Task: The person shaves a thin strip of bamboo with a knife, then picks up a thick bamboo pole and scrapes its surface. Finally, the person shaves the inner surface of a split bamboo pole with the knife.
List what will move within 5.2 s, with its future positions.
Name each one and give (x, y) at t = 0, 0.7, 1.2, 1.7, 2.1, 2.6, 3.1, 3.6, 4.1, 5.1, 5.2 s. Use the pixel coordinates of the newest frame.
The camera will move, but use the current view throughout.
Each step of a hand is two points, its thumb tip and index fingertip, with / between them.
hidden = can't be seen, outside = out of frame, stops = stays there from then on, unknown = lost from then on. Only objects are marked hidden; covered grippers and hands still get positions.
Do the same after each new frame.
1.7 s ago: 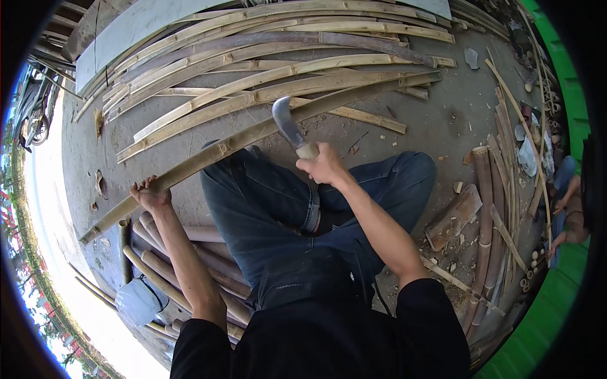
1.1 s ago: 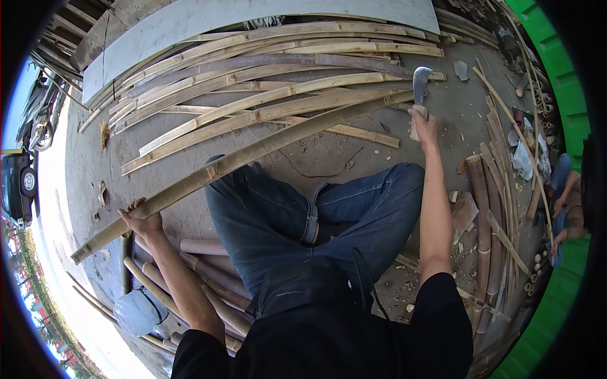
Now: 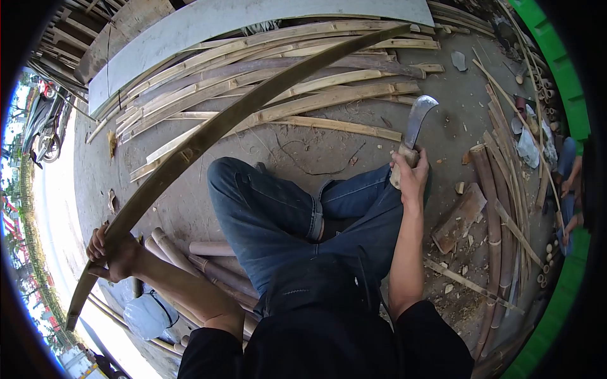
curved knife with wooden handle: (410, 137) (353, 145) (291, 169) (344, 122) (305, 152) (376, 99) (392, 113) (289, 151) (382, 85) (355, 94) (377, 86)
long split bamboo strip: (226, 120) (251, 156) (269, 163) (275, 154) (276, 153) (257, 160) (261, 171) (238, 162) stops
left hand: (88, 269)/(96, 261) (153, 222)/(163, 225) (183, 215)/(186, 217) (196, 210)/(192, 211) (193, 213)/(193, 215) (171, 230)/(172, 230) (171, 249)/(174, 255) (140, 226)/(147, 228) (142, 227)/(142, 227) (136, 230)/(138, 234) (143, 227)/(144, 230)
right hand: (397, 154)/(406, 148) (339, 174)/(352, 158) (313, 183)/(318, 172) (352, 147)/(358, 140) (329, 167)/(329, 158) (378, 123)/(383, 120) (392, 130)/(397, 127) (303, 177)/(311, 162) (390, 107)/(395, 103) (364, 114)/(367, 110) (385, 104)/(388, 101)

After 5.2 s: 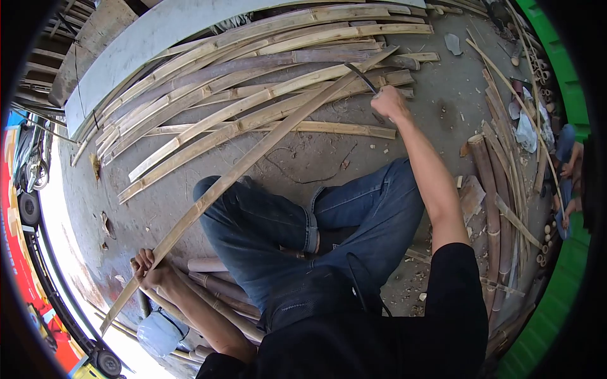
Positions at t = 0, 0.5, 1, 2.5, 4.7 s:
curved knife with wooden handle: (367, 81) (294, 126) (360, 74) (398, 101) hidden
long split bamboo strip: (223, 183) (217, 190) (223, 195) (265, 180) hidden
left hand: (139, 269)/(140, 270) (129, 277)/(133, 279) (119, 289)/(125, 294) (161, 244)/(175, 241) unknown
right hand: (377, 103)/(380, 98) (319, 149)/(319, 134) (364, 103)/(370, 97) (400, 123)/(403, 122) unknown

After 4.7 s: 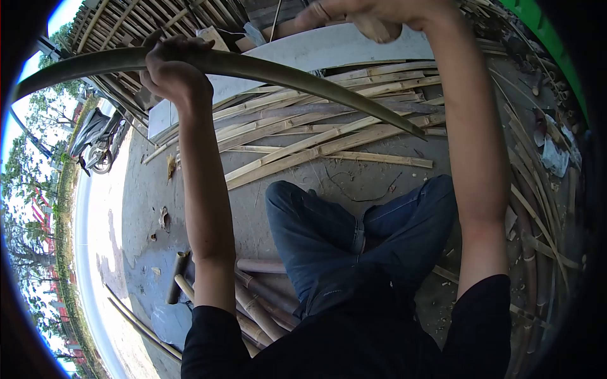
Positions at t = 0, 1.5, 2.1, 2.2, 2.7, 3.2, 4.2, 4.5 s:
curved knife with wooden handle: (365, 21) (339, 181) (372, 145) (360, 151) (395, 160) (374, 167) (363, 175) (354, 177)
long split bamboo strip: (209, 62) (286, 193) (276, 164) (282, 162) (283, 191) (276, 201) (298, 178) (299, 180)
left hand: (165, 46)/(163, 30) (217, 207)/(232, 215) (194, 186)/(206, 188) (196, 188)/(208, 191) (214, 221)/(224, 216) (220, 224)/(229, 224) (217, 203)/(225, 210) (219, 207)/(227, 212)
right hand: (311, 21)/outside (351, 202)/(354, 190) (374, 173)/(383, 157) (368, 182)/(374, 164) (398, 187)/(407, 174) (386, 193)/(395, 181) (376, 194)/(378, 186) (374, 190)/(377, 183)

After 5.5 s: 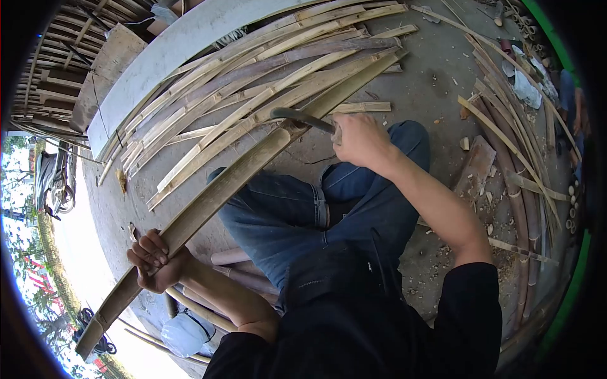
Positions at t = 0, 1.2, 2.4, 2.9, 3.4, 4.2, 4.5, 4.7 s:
curved knife with wooden handle: (313, 121) (337, 82) (396, 67) (366, 103) (352, 103) (349, 99) (349, 95) (343, 96)
long split bamboo strip: (237, 177) (229, 187) (215, 210) (201, 181) (207, 173) (191, 181) (186, 183) (184, 193)
left hand: (138, 274)/(150, 269) (112, 280)/(116, 283) (73, 312)/(78, 314) unknown
right hand: (342, 140)/(343, 127) (354, 101)/(357, 96) (397, 87)/(401, 79) (377, 121)/(378, 100) (364, 108)/(365, 101) (361, 117)/(366, 110) (358, 108)/(363, 103) (357, 116)/(360, 110)

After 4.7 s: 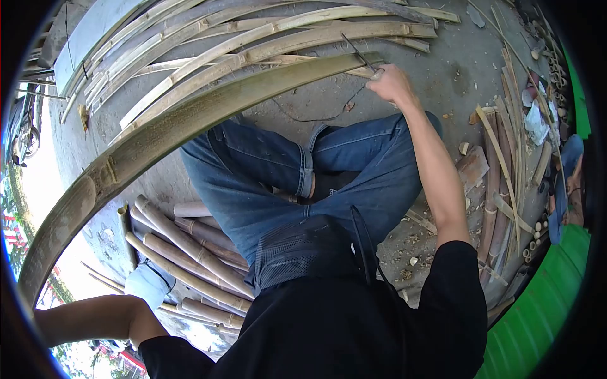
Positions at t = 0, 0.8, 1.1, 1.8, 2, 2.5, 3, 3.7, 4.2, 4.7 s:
curved knife with wooden handle: (364, 60) (263, 71) (225, 73) (285, 107) (364, 90) (89, 95) (190, 141) (454, 127) (470, 147) (421, 119)
long split bamboo strip: (147, 146) (133, 135) (123, 121) (122, 94) (117, 91) (70, 104) (109, 120) hidden (168, 154) (266, 157)
right hand: (375, 88)/(378, 82) (271, 126)/(290, 102) (238, 124)/(258, 98) (296, 147)/(307, 126) (352, 125)/(367, 112) (188, 185)/(200, 91) (244, 208)/(258, 159) (434, 194)/(437, 147) (443, 187)/(456, 152) (419, 163)/(436, 141)

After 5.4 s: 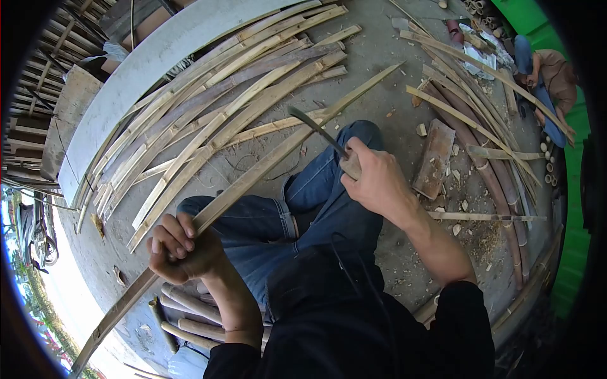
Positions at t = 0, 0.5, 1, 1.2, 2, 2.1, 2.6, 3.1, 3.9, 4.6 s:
curved knife with wooden handle: (329, 138) (342, 139) (385, 112) (372, 112) (329, 115) (297, 154) (303, 113) (316, 101) (250, 128) (272, 105)
long split bamboo strip: (230, 194) (253, 187) (269, 198) (252, 186) (232, 185) (228, 185) (216, 197) (206, 214) (183, 224) (172, 219)
left hand: (151, 245)/(172, 260) (194, 230)/(207, 240) (209, 248)/(223, 259) (183, 228)/(198, 242) (152, 237)/(164, 246) (150, 235)/(161, 243) (121, 273)/(135, 268) (118, 294)/(129, 302) (89, 335)/(95, 342) (71, 318)/(77, 326)
right hand: (348, 174)/(354, 148) (367, 167)/(367, 144) (396, 141)/(398, 122) (382, 139)/(386, 118) (349, 139)/(349, 122) (320, 177)/(317, 152) (319, 133)/(318, 119) (327, 119)/(327, 105) (267, 148)/(266, 129) (286, 122)/(287, 111)

